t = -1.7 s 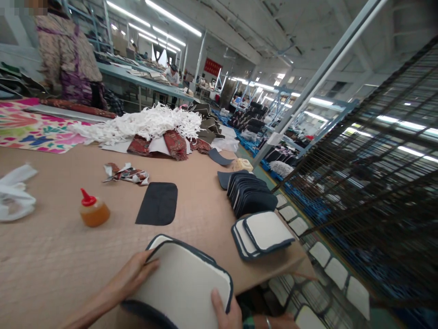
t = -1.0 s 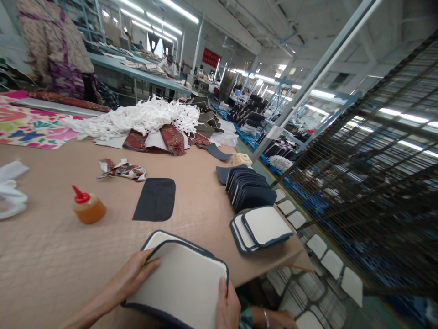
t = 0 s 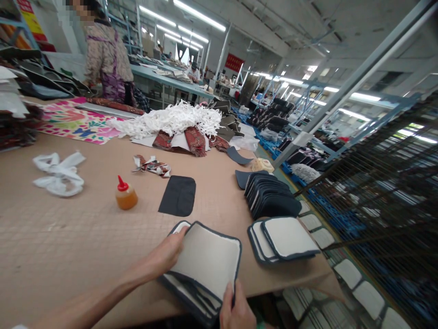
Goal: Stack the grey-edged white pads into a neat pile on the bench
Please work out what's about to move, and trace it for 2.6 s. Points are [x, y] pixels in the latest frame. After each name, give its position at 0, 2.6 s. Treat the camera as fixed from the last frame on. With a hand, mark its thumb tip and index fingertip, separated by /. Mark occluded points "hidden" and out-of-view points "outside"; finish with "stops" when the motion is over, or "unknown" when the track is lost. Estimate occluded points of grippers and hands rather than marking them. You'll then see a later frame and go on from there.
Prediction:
right hand: [239, 287]/[237, 284] [230, 289]/[227, 295]

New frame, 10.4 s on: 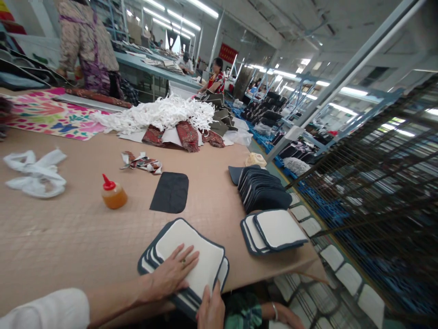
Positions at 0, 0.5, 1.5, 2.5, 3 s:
bunch of grey-edged white pads: [190, 259] [189, 256] [191, 263] [186, 263] [185, 267]
left hand: [186, 286]/[201, 263] [197, 273]/[210, 254] unknown
right hand: [211, 285]/[211, 280] [212, 287]/[209, 281] [223, 269]/[221, 280] unknown

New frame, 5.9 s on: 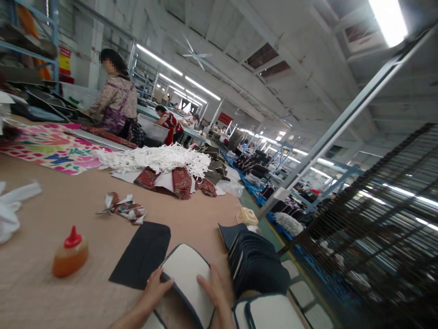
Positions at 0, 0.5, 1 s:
left hand: [167, 276]/[166, 267] [169, 285]/[174, 271] [171, 291]/[169, 275]
right hand: [203, 276]/[211, 265] [200, 288]/[204, 272] [203, 285]/[212, 267]

